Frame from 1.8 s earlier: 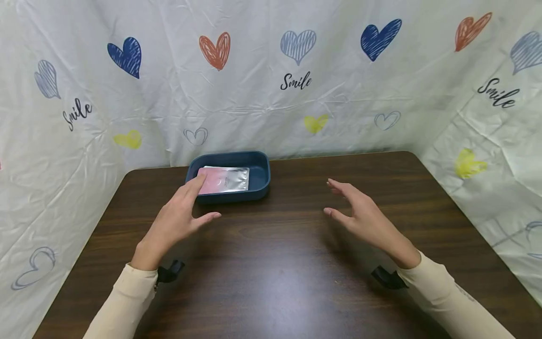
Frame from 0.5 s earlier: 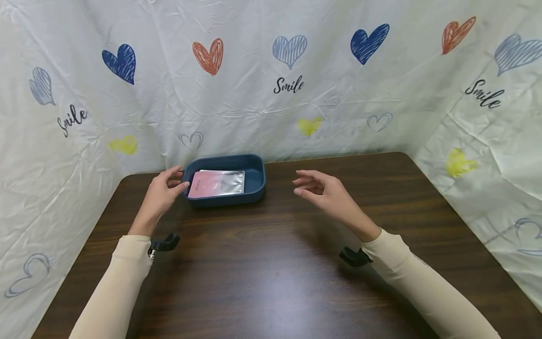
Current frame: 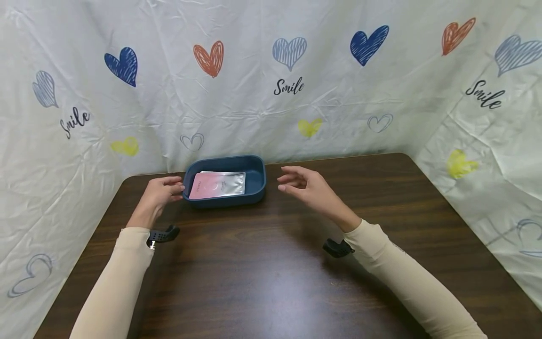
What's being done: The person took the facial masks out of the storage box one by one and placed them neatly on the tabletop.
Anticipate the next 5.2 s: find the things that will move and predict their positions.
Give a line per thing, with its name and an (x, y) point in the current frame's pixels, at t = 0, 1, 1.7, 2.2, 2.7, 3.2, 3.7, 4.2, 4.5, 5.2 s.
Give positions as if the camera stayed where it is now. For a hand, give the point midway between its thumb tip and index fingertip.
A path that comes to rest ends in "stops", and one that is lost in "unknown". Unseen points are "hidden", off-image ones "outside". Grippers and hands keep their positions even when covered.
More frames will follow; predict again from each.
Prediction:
pink and silver facial mask packet: (218, 186) (218, 186) (218, 186) (218, 186) (218, 186) (216, 182) (216, 182) (214, 182) (215, 179) (224, 169)
right hand: (287, 179) (260, 163) (248, 160) (241, 163) (238, 165) (244, 163) (239, 170) (239, 173) (241, 168) (253, 158)

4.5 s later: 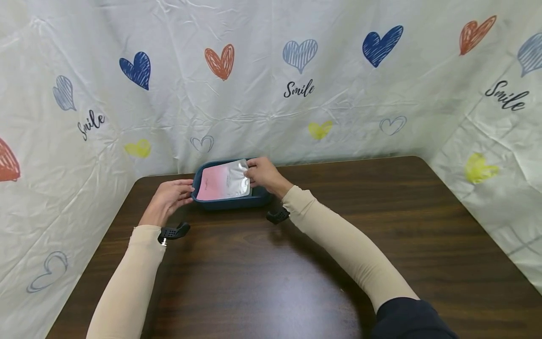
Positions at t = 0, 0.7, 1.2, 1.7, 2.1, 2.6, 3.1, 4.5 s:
pink and silver facial mask packet: (224, 181) (233, 171) (247, 168) (265, 164) (278, 163) (295, 162) (305, 166) (299, 183)
right hand: (250, 170) (262, 160) (277, 158) (294, 155) (308, 155) (325, 154) (334, 157) (335, 162)

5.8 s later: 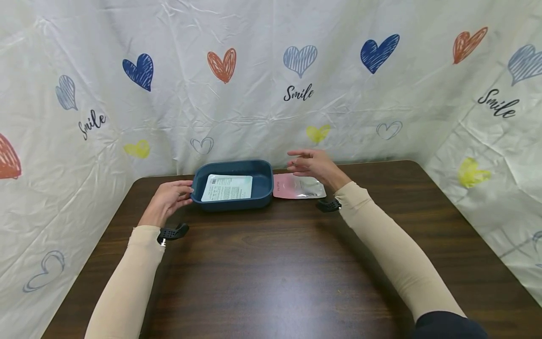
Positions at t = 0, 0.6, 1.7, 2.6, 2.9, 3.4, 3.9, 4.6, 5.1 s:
right hand: (298, 157) (278, 160) (250, 168) (243, 175) (243, 175) (243, 174) (248, 169) (241, 175) (241, 176)

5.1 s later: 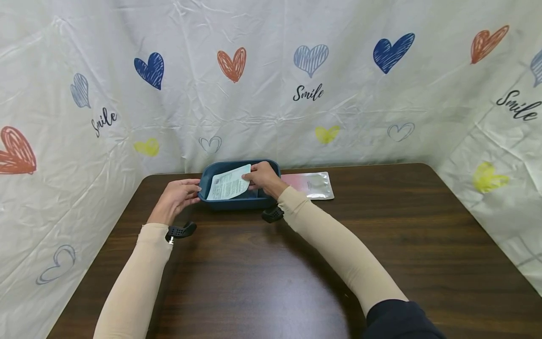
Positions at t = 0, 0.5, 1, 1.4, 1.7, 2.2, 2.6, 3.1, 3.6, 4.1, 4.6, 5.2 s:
mint green facial mask packet: (229, 184) (233, 181) (245, 175) (254, 172) (266, 171) (283, 170) (294, 171) (308, 174) (322, 175) (336, 175) (351, 176) (361, 181)
right hand: (249, 175) (254, 171) (267, 166) (277, 163) (289, 162) (307, 160) (317, 162) (333, 165) (348, 166) (364, 167) (378, 167) (388, 171)

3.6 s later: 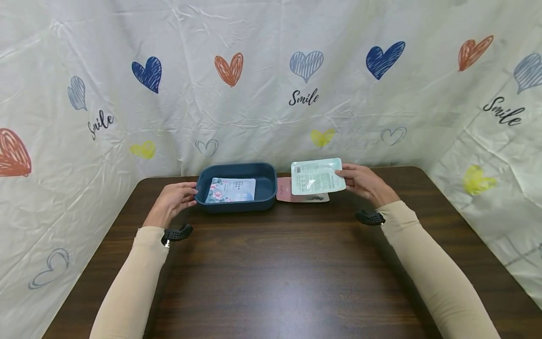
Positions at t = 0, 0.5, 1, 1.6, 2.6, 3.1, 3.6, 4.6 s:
mint green facial mask packet: (318, 177) (331, 177) (345, 178) (356, 184) stops
right hand: (343, 169) (358, 170) (371, 170) (382, 174) (385, 175) (360, 167) (332, 160) (294, 157)

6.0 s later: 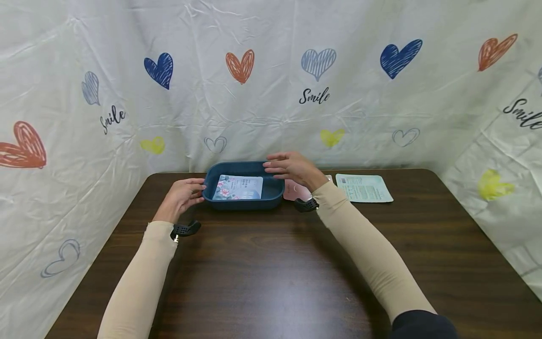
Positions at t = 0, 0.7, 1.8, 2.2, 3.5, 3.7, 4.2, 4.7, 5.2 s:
right hand: (274, 161) (264, 163) (254, 172) (251, 171) (256, 171) (258, 170) (251, 179) (255, 172) (264, 167)

